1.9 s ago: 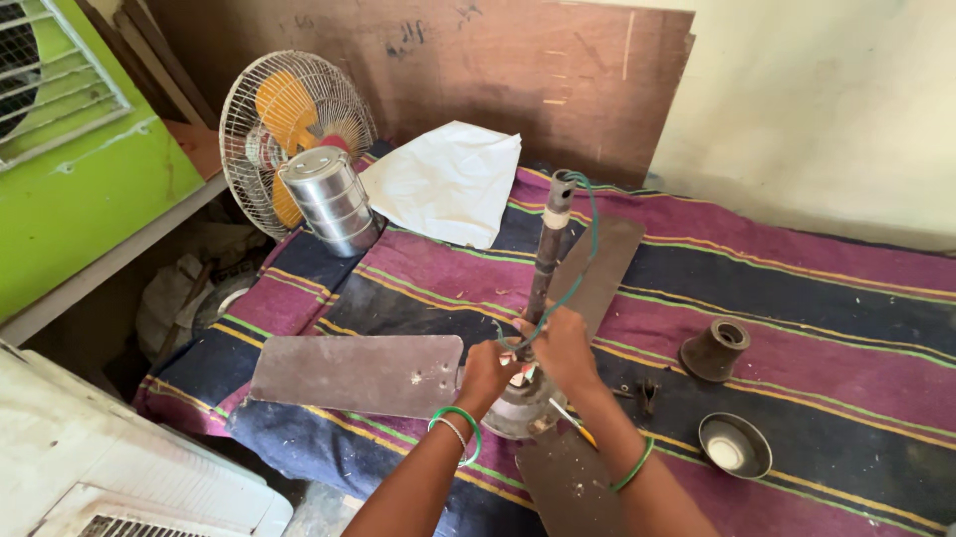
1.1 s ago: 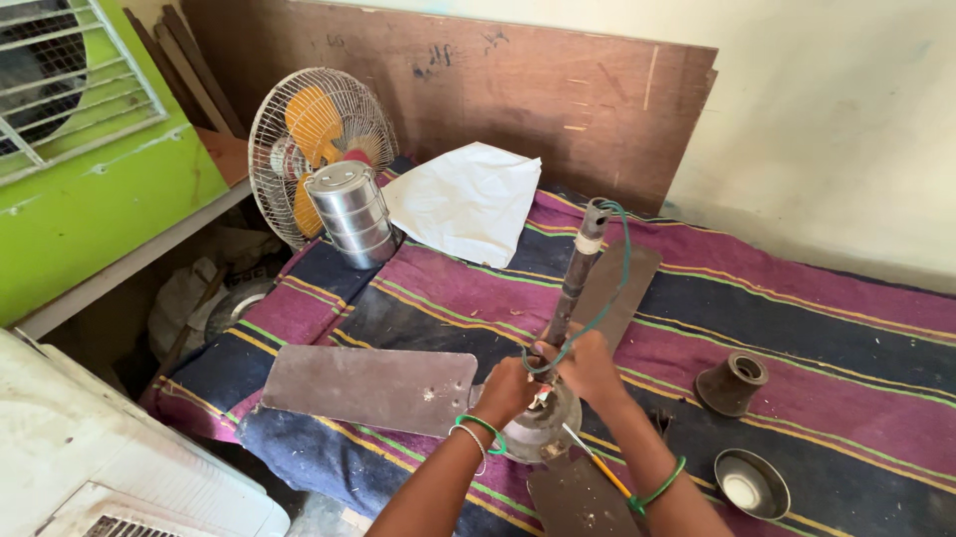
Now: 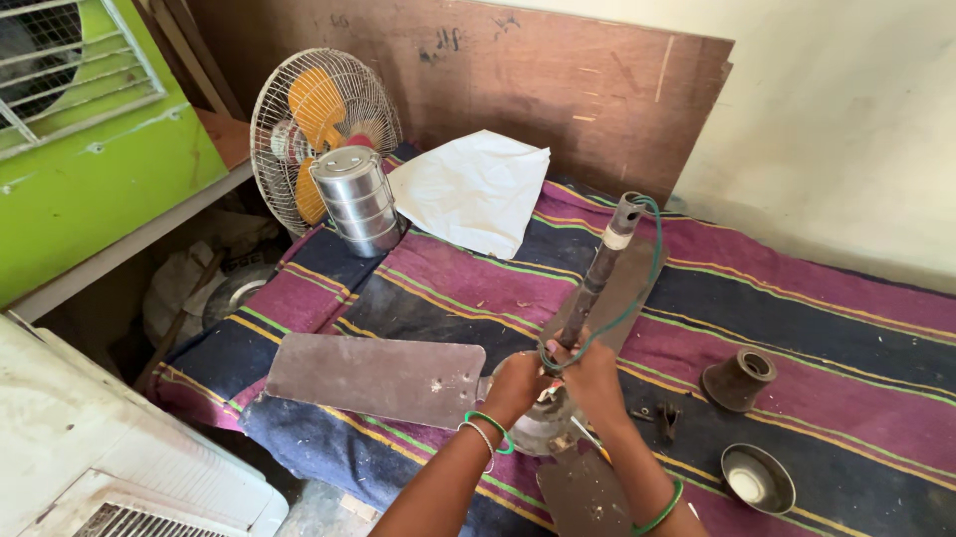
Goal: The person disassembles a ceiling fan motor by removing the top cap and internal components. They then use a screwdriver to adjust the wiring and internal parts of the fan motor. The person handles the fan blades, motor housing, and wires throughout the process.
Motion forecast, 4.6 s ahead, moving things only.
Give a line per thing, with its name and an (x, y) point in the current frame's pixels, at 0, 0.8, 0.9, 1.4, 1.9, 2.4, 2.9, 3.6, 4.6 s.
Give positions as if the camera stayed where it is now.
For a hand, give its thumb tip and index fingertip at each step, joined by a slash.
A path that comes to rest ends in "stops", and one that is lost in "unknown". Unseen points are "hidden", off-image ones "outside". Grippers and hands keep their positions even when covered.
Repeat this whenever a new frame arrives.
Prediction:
brown ceiling fan with downrod: (548, 403) (547, 384) stops
green electrical wire: (645, 291) (665, 286) (700, 294) (809, 289) (712, 284) stops
left hand: (555, 380)/(548, 368) (530, 343)/(532, 316) (537, 334)/(547, 302) (553, 283)/(561, 254) (582, 288)/(576, 260) (591, 295)/(578, 281) (600, 298)/(575, 283) (580, 300)/(593, 278) (578, 294)/(582, 275)
right hand: (551, 343)/(557, 339) (604, 315)/(593, 302) (604, 318)/(596, 309) (676, 307)/(667, 308) (647, 307)/(665, 292) (589, 293)/(604, 285) (608, 288)/(609, 288) (613, 292)/(605, 284) (611, 277)/(612, 282)

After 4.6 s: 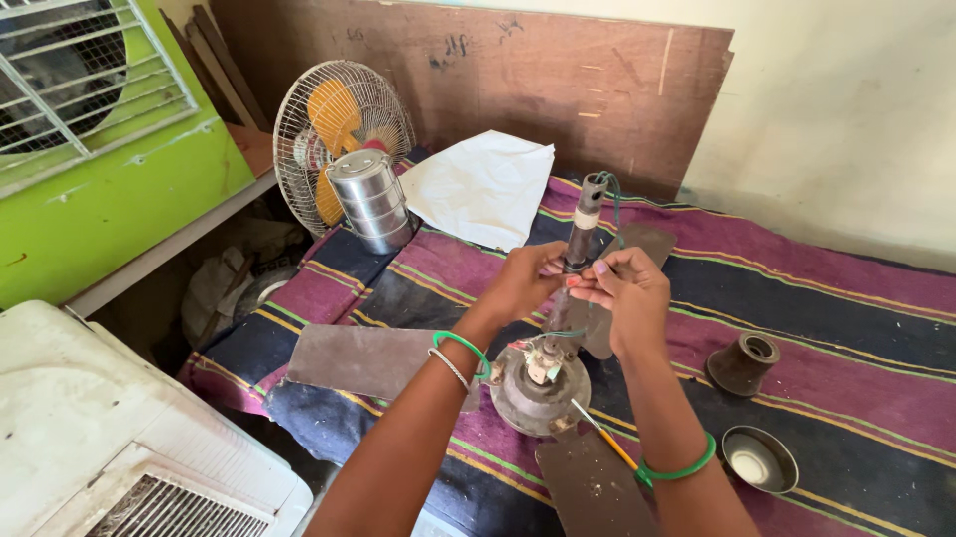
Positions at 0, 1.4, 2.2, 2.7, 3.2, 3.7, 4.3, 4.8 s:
left hand: (569, 280)/(573, 262) (577, 278)/(584, 257) (561, 283)/(573, 253) (570, 285)/(581, 256) (531, 251)/(534, 233) (531, 280)/(537, 275) (413, 371)/(416, 370) (443, 364)/(442, 356)
right hand: (599, 262)/(599, 267) (594, 252)/(587, 254) (605, 274)/(606, 264) (603, 259)/(605, 256) (596, 271)/(594, 260) (554, 291)/(553, 280) (489, 314)/(476, 312) (553, 291)/(556, 291)

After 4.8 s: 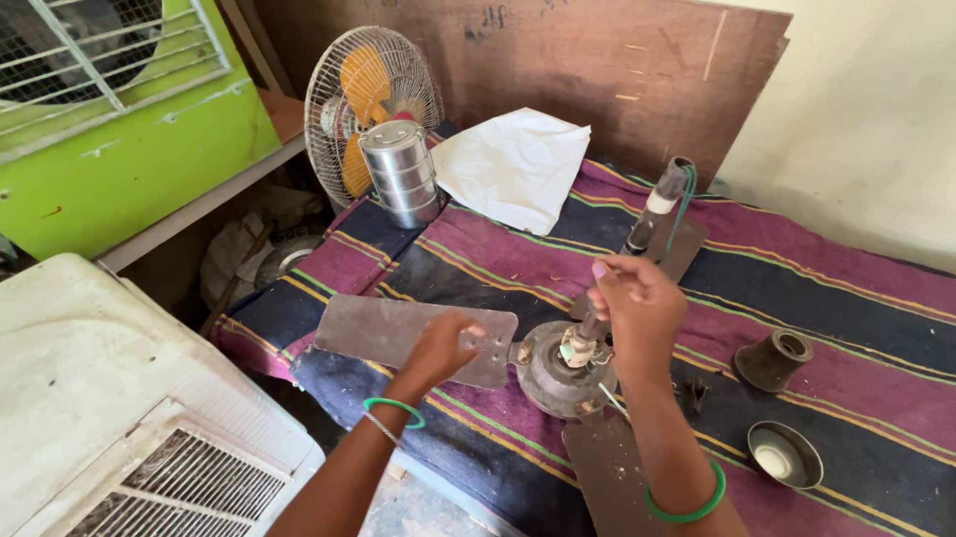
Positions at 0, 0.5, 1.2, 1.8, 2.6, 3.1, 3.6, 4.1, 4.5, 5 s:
brown ceiling fan with downrod: (572, 355) (572, 355) (581, 357) (594, 356) (582, 358) (573, 361) (572, 365) (575, 364) (569, 365) (576, 362)
green electrical wire: (677, 221) (677, 221) (677, 221) (719, 265) (646, 269) (671, 270) (667, 258) (656, 257) (639, 258) (636, 254)
left hand: (475, 340)/(474, 333) (589, 265)/(593, 250) (642, 253)/(638, 238) (642, 251)/(631, 242) (617, 274)/(611, 255) (637, 274)/(604, 251) (649, 272)/(604, 250) (582, 316)/(595, 293) (552, 369)/(568, 330) (554, 369)/(566, 340)
right hand: (599, 272)/(601, 272) (652, 261)/(652, 253) (673, 274)/(660, 276) (653, 273)/(639, 263) (597, 319)/(591, 300) (597, 334)/(593, 316) (585, 352)/(595, 331) (594, 349)/(597, 333) (585, 343)/(586, 335) (587, 334)/(589, 326)

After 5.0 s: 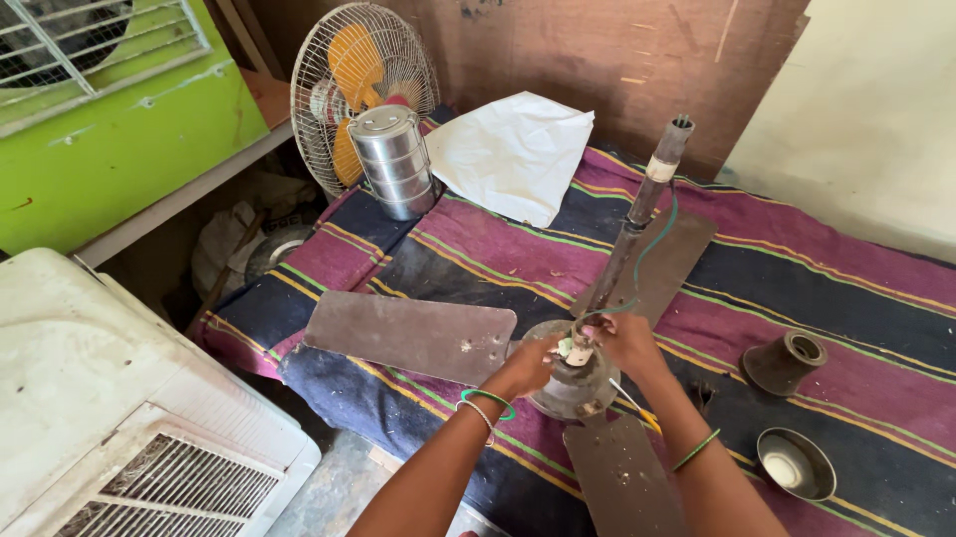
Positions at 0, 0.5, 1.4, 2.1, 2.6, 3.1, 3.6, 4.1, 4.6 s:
green electrical wire: (645, 254) (664, 253) (699, 256) (690, 255) stops
green and yellow screwdriver: (647, 418) (647, 418) (647, 418) (647, 418) (647, 418) (647, 418) (650, 416) (675, 401) (681, 417)
left hand: (551, 365)/(565, 336) (561, 343)/(567, 317) (610, 301)/(597, 289) (615, 304)/(592, 288) (617, 306)/(590, 289) (621, 302)/(595, 290) (616, 305)/(593, 291) (606, 303)/(594, 288) (593, 300)/(589, 288)
right hand: (586, 330)/(589, 321) (583, 334)/(585, 325) (590, 347)/(584, 357) (596, 345)/(595, 353) (596, 343)/(599, 343) (621, 356)/(606, 335) (635, 415)/(636, 405) (630, 396)/(632, 385) (616, 393)/(611, 383)

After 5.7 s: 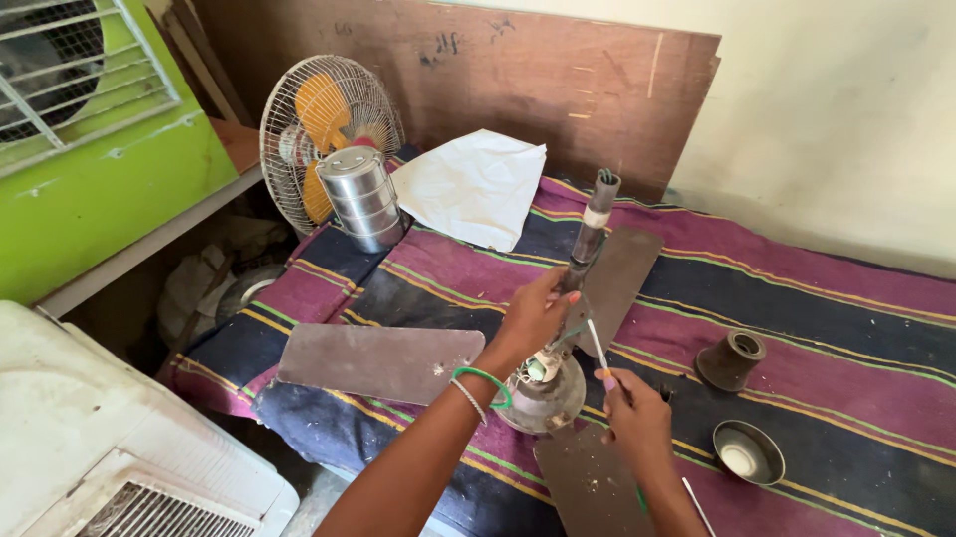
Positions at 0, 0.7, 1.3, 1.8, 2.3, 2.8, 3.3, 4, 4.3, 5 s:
green and yellow screwdriver: (611, 385) (604, 441) (564, 456) (594, 413) (598, 420) (603, 420) (619, 421) (627, 412) (623, 403) (629, 421)
left hand: (578, 299)/(573, 275) (573, 312)/(553, 297) (558, 441)/(563, 419) (546, 398)/(540, 368) (546, 372)/(537, 353) (551, 370)/(537, 362) (561, 347)/(555, 325) (542, 353)/(541, 338) (540, 351)/(540, 338) (552, 339)/(552, 326)
right hand: (608, 380)/(596, 376) (597, 427)/(595, 422) (578, 446)/(560, 434) (592, 419)/(585, 409) (601, 424)/(597, 414) (606, 424)/(601, 413) (619, 424)/(613, 415) (621, 413)/(615, 403) (617, 403)/(612, 393) (610, 413)/(604, 404)

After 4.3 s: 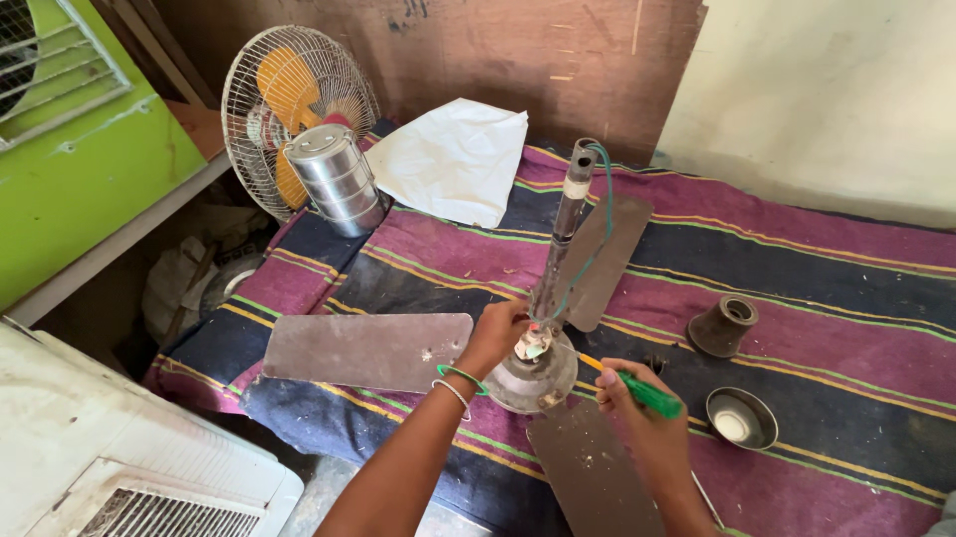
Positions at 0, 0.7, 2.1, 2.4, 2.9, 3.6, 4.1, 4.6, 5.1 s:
green and yellow screwdriver: (617, 377) (623, 395) (602, 358) (602, 358) (602, 358) (602, 358) (612, 401) (608, 374) (594, 357)
left hand: (530, 323)/(530, 310) (542, 311)/(541, 297) (543, 342)/(534, 321) (550, 349)/(544, 321) (564, 347)/(552, 331) (550, 361)/(550, 346) (554, 351)/(544, 314) (540, 337)/(528, 310) (536, 333)/(529, 310)
right hand: (610, 374)/(604, 364) (604, 385)/(597, 375) (531, 286)/(529, 292) (529, 274)/(529, 291) (529, 286)/(532, 298) (526, 295)/(540, 304) (595, 396)/(619, 380) (599, 375)/(597, 364) (582, 363)/(574, 342)

